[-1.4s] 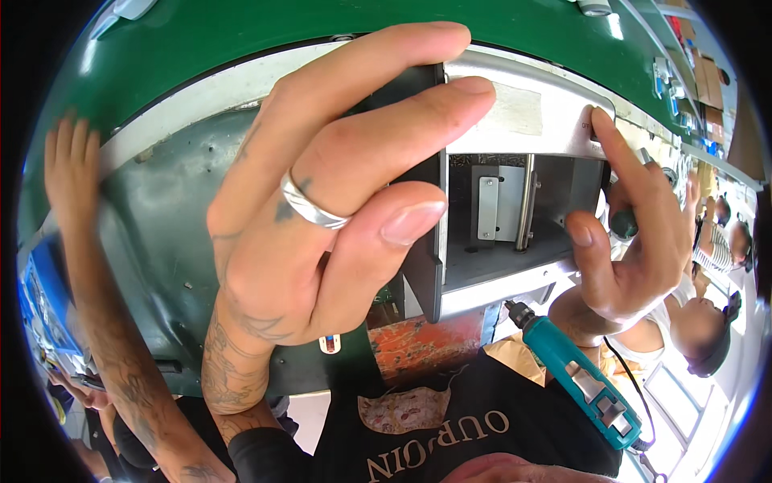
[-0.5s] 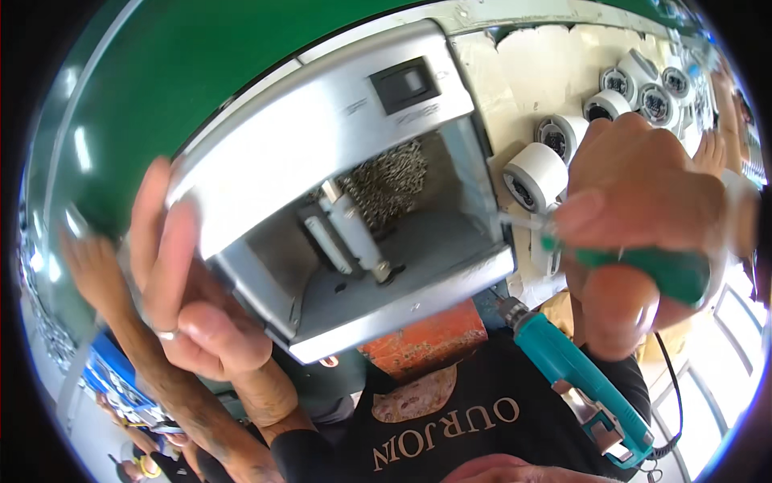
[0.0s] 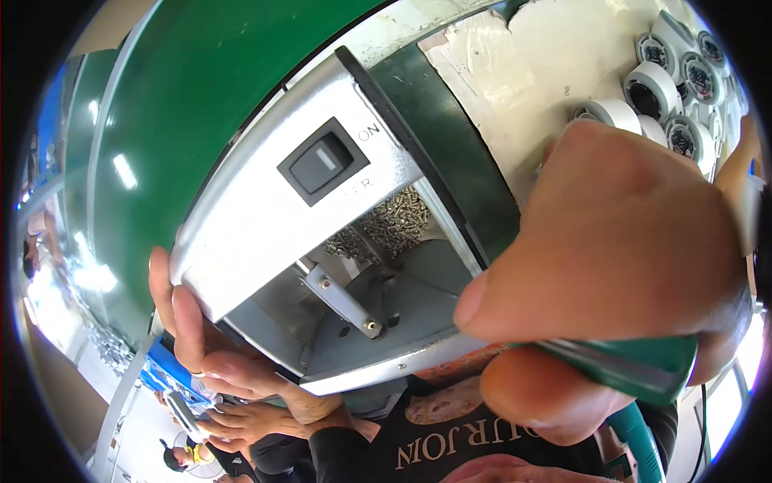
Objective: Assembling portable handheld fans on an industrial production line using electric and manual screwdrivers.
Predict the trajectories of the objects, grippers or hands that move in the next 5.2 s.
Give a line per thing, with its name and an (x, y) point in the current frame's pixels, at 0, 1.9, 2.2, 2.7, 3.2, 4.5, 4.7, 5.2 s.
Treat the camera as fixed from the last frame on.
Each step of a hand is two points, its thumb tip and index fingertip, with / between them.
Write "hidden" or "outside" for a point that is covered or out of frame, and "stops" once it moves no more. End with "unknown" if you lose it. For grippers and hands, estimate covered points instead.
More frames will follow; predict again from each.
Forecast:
green-handled manual screwdriver: (615, 360) (746, 171) (702, 196) hidden (532, 209) (531, 214) (523, 217) (524, 220)
white folding handheld fan: hidden (238, 323) (238, 323) (238, 323) (246, 309) stops
left hand: (208, 383)/(169, 281) (249, 307)/(206, 259) (246, 302)/(205, 252) (226, 337)/(180, 323) (279, 331)/(240, 333) (283, 337)/(240, 337) (282, 343)/(238, 341) (271, 356)/(235, 342)

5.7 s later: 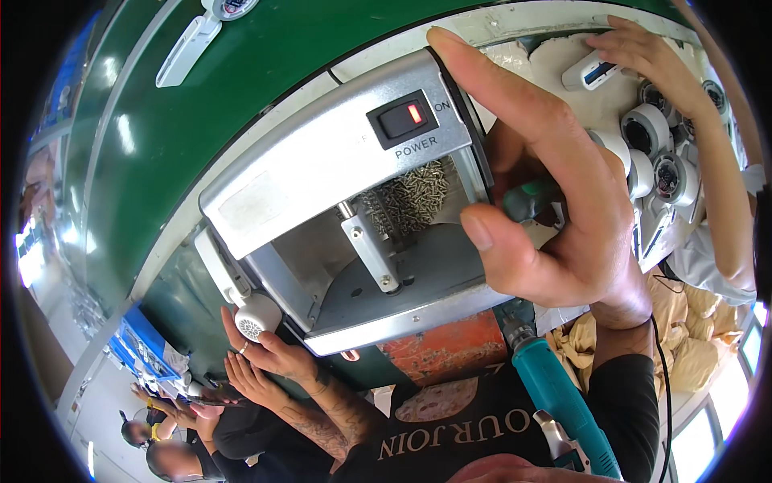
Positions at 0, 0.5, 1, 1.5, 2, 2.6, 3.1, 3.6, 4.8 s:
silver screw feeder machine: (352, 205) (352, 205) (352, 205) (352, 205) (352, 205) (352, 205) (363, 233) (371, 234) (416, 239)
green-handled manual screwdriver: (528, 200) (528, 198) (529, 199) (527, 198) (530, 194) (522, 175) (540, 195) (573, 216) (595, 270)
left hand: (255, 331)/(224, 311) (256, 330)/(224, 312) (258, 329)/(224, 311) (258, 329)/(225, 311) (258, 329)/(227, 310) (232, 375)/(188, 323) (279, 319)/(224, 202) (303, 444)/(228, 215) (397, 474)/(241, 239)
right hand: (470, 228)/(454, 51) (472, 224)/(454, 49) (475, 226)/(450, 47) (474, 226)/(448, 49) (486, 212)/(502, 56) (475, 186)/(470, 45) (494, 187)/(479, 57) (517, 200)/(515, 62) (533, 245)/(565, 93)

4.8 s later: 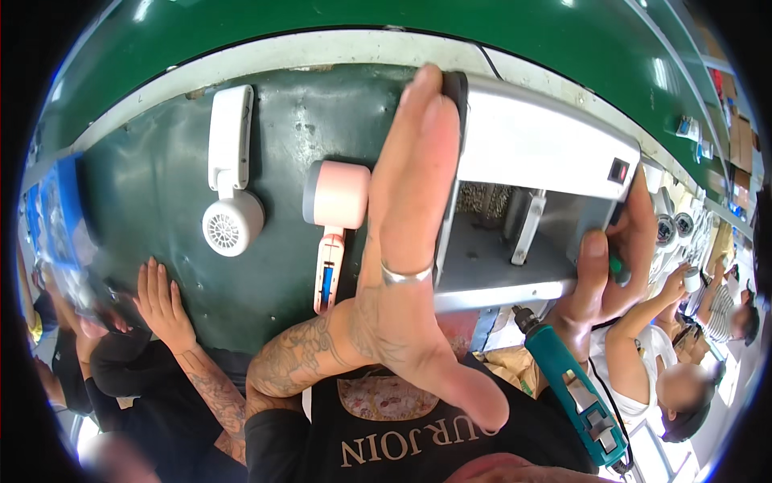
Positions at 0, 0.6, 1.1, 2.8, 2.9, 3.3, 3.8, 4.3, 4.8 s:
silver screw feeder machine: (533, 199) (510, 188) (493, 226) (492, 184) stops
green-handled manual screwdriver: (618, 268) (621, 221) hidden hidden hidden hidden (606, 211) (623, 252) (625, 254)
white folding handheld fan: (230, 173) (230, 173) (230, 173) (230, 173) (230, 173) (276, 184) (277, 193) stops
left hand: (475, 427)/(383, 101) (469, 252)/(446, 105) (454, 246)/(441, 117) (273, 232)/(195, 205) (272, 223)/(203, 194) (296, 229)/(255, 190) (150, 118)/(194, 81) (192, 107)/(220, 103) (189, 111)/(216, 108)
right hand: (596, 237)/(629, 169) (595, 188)/(612, 132) (603, 179)/(623, 133) (592, 140)/(602, 114) (593, 140)/(603, 114) (589, 146)/(599, 118) (576, 164)/(596, 133) (579, 186)/(616, 151) (595, 191)/(624, 150)

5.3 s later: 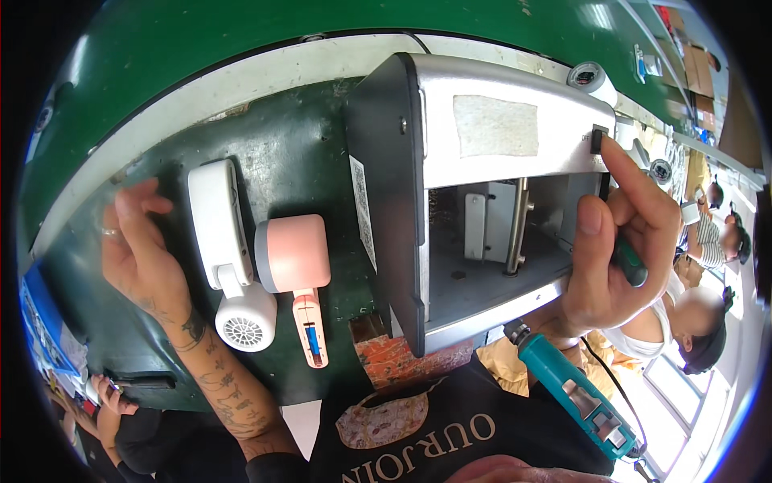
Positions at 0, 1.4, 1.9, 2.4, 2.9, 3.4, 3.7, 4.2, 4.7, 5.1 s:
silver screw feeder machine: (482, 203) (466, 170) (467, 116) (493, 173) (508, 189) (507, 190) (512, 188) (513, 190) (514, 191) (520, 204)
green-handled manual screwdriver: (627, 260) hidden (716, 136) (728, 161) (707, 213) (691, 168) (717, 208) (730, 185) (729, 220) (679, 255)
left hand: (122, 194)/(149, 178) (455, 224)/outside (504, 73)/outside (492, 228)/outside (476, 287)/(495, 36) (474, 288)/(495, 36) (476, 287)/(497, 29) unknown
right hand: (585, 196)/(611, 142) (589, 115)/(563, 59) (724, 138)/(694, 85) unknown

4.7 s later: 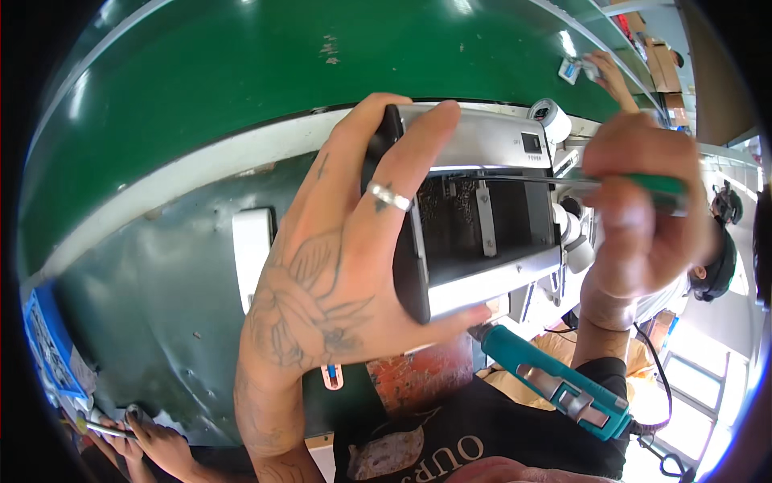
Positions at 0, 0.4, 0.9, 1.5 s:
silver screw feeder machine: (476, 217) (492, 247) (437, 221) (361, 212)
green-handled manual screwdriver: (615, 185) (615, 233) (567, 227) hidden
teal electric screwdriver: (555, 380) (555, 380) (555, 380) (502, 407)
left hand: (457, 294)/(447, 110) (468, 286)/(446, 107) (451, 205)/(417, 80) (504, 120)/(472, 71)
right hand: (594, 199)/(598, 157) (643, 224)/(628, 200) (594, 231)/(587, 212) (551, 375)/(509, 377)

